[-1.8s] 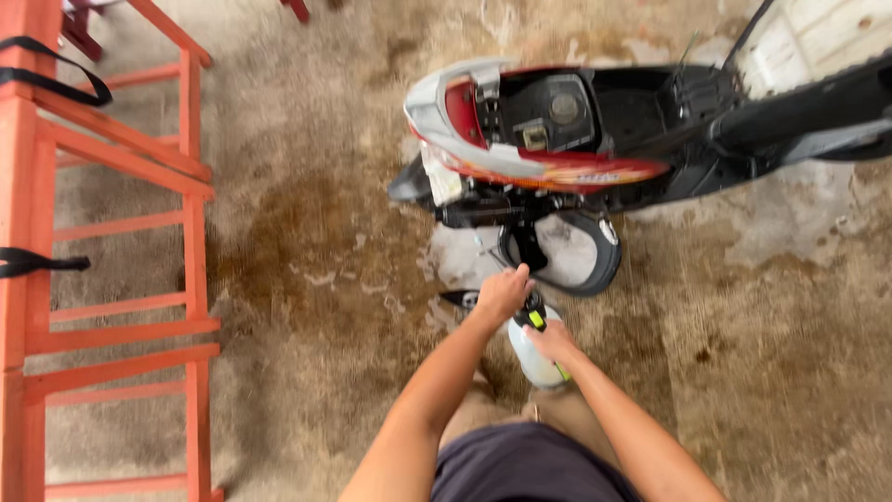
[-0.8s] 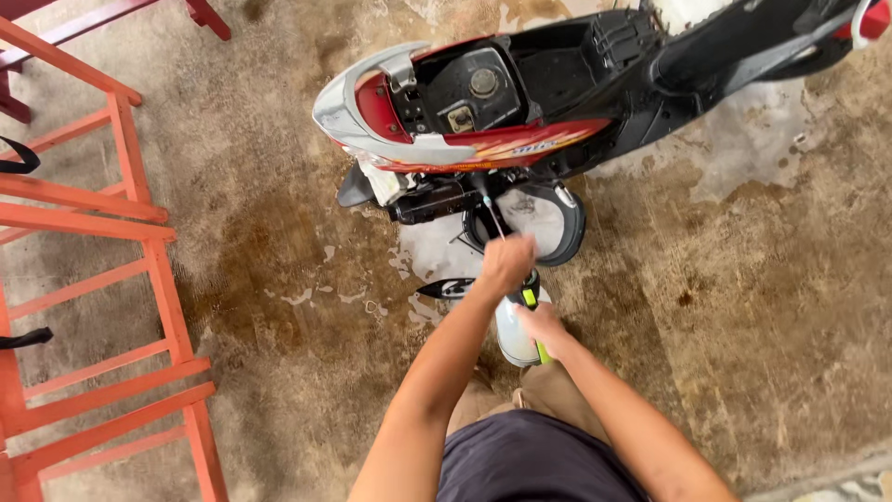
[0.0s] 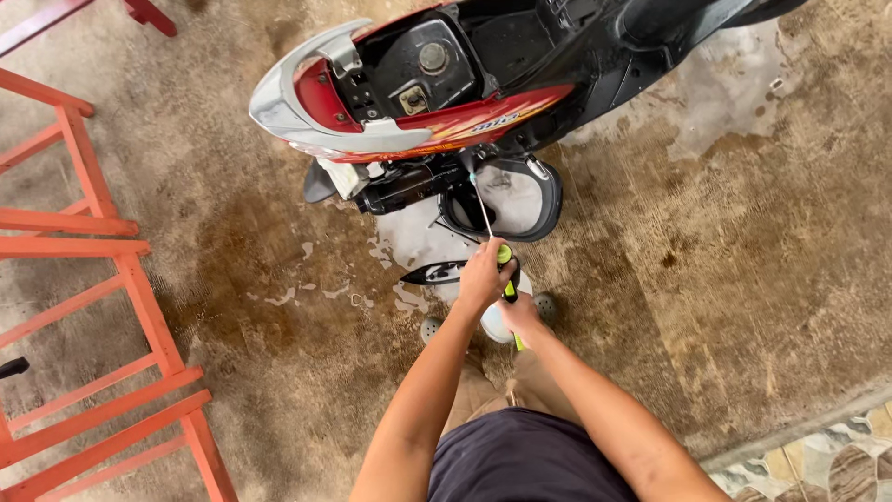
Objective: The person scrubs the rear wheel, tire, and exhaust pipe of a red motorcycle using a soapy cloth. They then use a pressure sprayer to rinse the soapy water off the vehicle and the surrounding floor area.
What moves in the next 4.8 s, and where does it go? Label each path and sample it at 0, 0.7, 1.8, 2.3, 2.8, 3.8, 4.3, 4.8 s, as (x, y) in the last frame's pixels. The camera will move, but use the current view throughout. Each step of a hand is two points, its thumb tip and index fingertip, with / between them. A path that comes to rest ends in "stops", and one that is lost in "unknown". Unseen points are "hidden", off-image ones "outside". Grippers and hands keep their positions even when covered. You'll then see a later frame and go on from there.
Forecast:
white pump pressure sprayer: (505, 296) (508, 276) (488, 269) (490, 270) (490, 267) (522, 271) (520, 253) (518, 267)
dark grey plastic tub: (502, 197) (502, 197) (508, 215) (529, 235) (520, 236) stops
left hand: (513, 263)/(503, 246) (512, 265)/(502, 256) (494, 273)/(490, 263) (498, 280)/(494, 266) (497, 273)/(492, 260) (528, 240)/(519, 242) (527, 200)/(517, 214) (529, 221)/(522, 233)
right hand: (494, 298)/(499, 307) (495, 302)/(500, 305) (514, 260)/(512, 252) (536, 287)/(535, 280) (514, 289)/(513, 297) (517, 274)/(519, 281) (515, 269)/(515, 283) (516, 277)/(515, 294)

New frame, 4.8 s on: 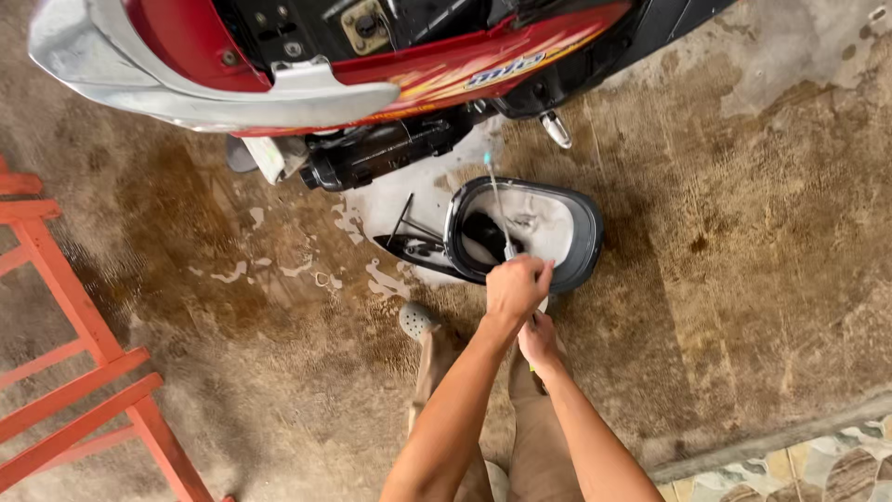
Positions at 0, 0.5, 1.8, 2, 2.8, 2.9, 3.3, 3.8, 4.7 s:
white pump pressure sprayer: (530, 303) (539, 290) (511, 279) (517, 272) (497, 318) (502, 319) (499, 309) (485, 315) (492, 363)
left hand: (557, 256)/(544, 270) (566, 245)/(549, 260) (518, 206)/(507, 225) (522, 216)/(516, 231) (494, 277)/(493, 285) (493, 276)/(491, 290) (505, 269)/(496, 277) (475, 283)/(466, 294) (464, 333)/(452, 338)
right hand: (523, 300)/(520, 318) (530, 290)/(527, 315) (506, 278)/(508, 303) (507, 274)/(511, 301) (489, 314)/(496, 340) (491, 309)/(498, 334) (499, 303)/(506, 330) (484, 309)/(494, 334) (474, 346)/(504, 365)

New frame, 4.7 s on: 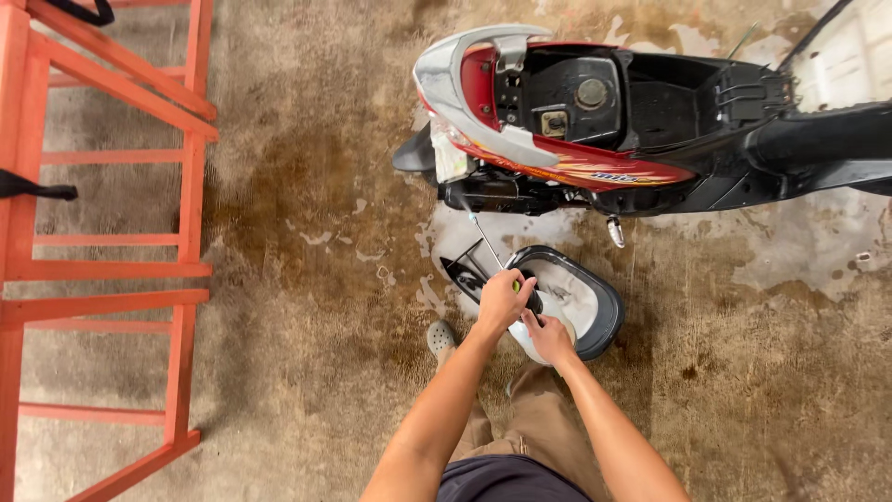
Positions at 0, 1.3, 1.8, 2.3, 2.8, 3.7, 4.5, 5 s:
white pump pressure sprayer: (537, 322) (590, 360) (589, 328) (577, 339) (578, 336) (580, 337) (578, 332) (591, 332)
left hand: (534, 282)/(522, 287) (604, 305)/(589, 302) (634, 234)/(612, 237) (619, 265)/(602, 265) (608, 274)/(595, 272) (603, 275)/(602, 268) (620, 275)/(599, 276) (633, 249)/(617, 250)
right hand: (523, 313)/(537, 340) (587, 337)/(590, 368) (586, 316)/(584, 345) (582, 319)/(580, 350) (579, 319)/(571, 346) (581, 322)/(571, 342) (580, 316)/(575, 345) (587, 315)/(581, 344)

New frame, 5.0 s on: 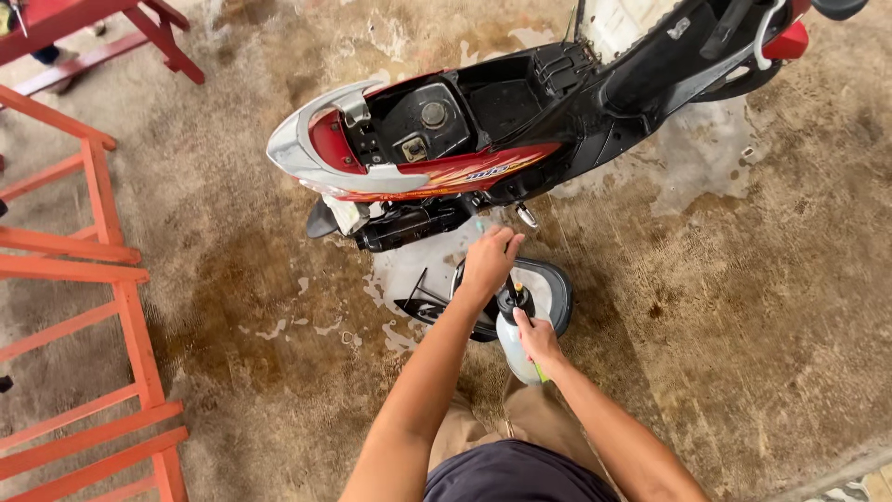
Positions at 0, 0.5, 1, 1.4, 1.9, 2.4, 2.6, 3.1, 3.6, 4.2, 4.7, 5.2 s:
white pump pressure sprayer: (519, 326) (527, 328) (523, 327) (523, 328) (526, 333) (531, 337) (533, 337) (542, 334) (535, 326) (487, 322) (482, 321) (479, 322)
left hand: (519, 241)/(510, 247) (520, 284)/(516, 265) (516, 279)/(517, 263) (514, 284)/(515, 266) (514, 286)/(516, 268) (518, 289)/(519, 271) (518, 289)/(520, 271) (525, 289)/(529, 270) (521, 284)/(521, 273) (463, 285)/(460, 274) (453, 285)/(450, 272) (453, 285)/(452, 270)
right hand: (515, 311)/(521, 340) (516, 300)/(519, 327) (516, 298)/(522, 327) (516, 299)/(523, 329) (516, 302)/(524, 332) (520, 304)/(527, 334) (521, 305)/(530, 334) (530, 306)/(537, 333) (523, 305)/(532, 331) (471, 304)/(489, 327) (462, 302)/(482, 326) (463, 300)/(480, 324)

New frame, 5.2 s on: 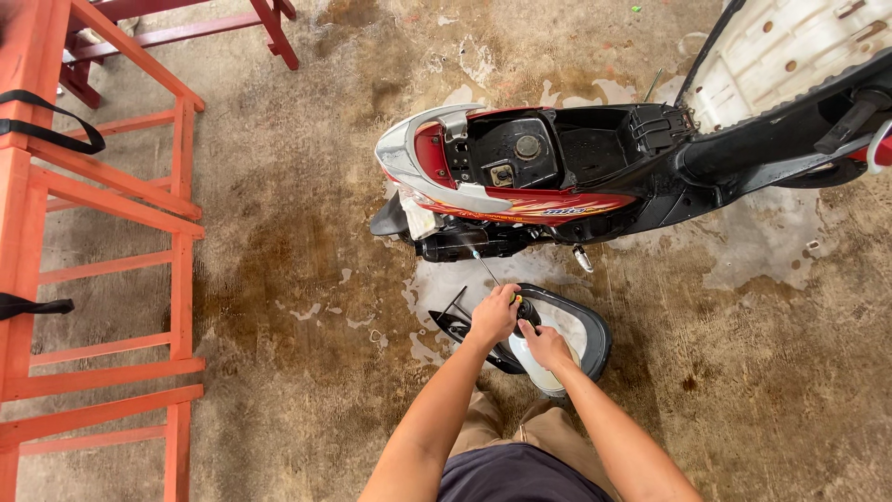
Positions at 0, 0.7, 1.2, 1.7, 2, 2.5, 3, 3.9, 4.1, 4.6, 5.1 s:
white pump pressure sprayer: (534, 344) (529, 338) (525, 338) (519, 337) (535, 336) (528, 356) (524, 329) (518, 343) (523, 348) (524, 358) (450, 359)
left hand: (516, 304)/(518, 288) (506, 300)/(507, 282) (505, 297)/(491, 297) (496, 288)/(485, 290) (484, 275)/(476, 281) (522, 288)/(512, 284) (530, 306)/(518, 298) (536, 314)/(534, 284) (535, 317)/(533, 285) (524, 329)/(523, 301) (465, 337)/(479, 308)
right hand: (520, 320)/(530, 347) (511, 316)/(524, 340) (508, 323)/(523, 333) (510, 330)/(526, 339) (521, 329)/(541, 337) (516, 324)/(525, 344) (525, 326)/(526, 349) (529, 325)/(522, 346) (529, 324)/(521, 347) (526, 337)/(521, 360) (477, 339)/(463, 359)

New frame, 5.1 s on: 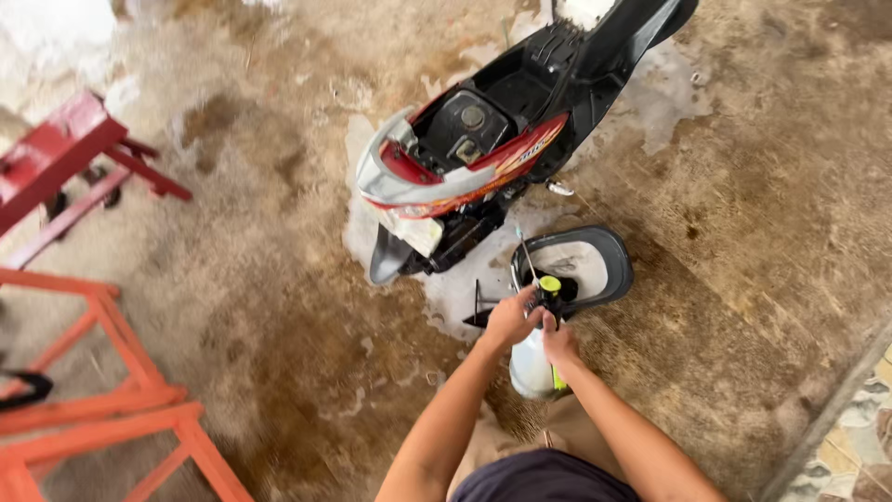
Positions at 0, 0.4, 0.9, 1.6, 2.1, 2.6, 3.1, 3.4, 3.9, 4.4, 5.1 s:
white pump pressure sprayer: (537, 339) (507, 349) (502, 344) (478, 348) (483, 353) (493, 348) (502, 348) (505, 348) (505, 347) (498, 343) (498, 340)
left hand: (541, 309)/(533, 279) (523, 308)/(516, 285) (518, 293)/(508, 288) (508, 301)/(500, 292) (506, 309)/(509, 289) (497, 304)/(500, 283) (490, 306)/(488, 290) (489, 310)/(489, 288) (498, 309)/(496, 284) (487, 300)/(490, 283) (494, 299)/(497, 284)
right hand: (544, 308)/(542, 334) (517, 324)/(511, 343) (502, 322)/(500, 343) (487, 324)/(478, 343) (488, 326)/(481, 345) (493, 321)/(489, 341) (491, 323)/(496, 344) (493, 320)/(502, 337) (497, 320)/(504, 338) stops

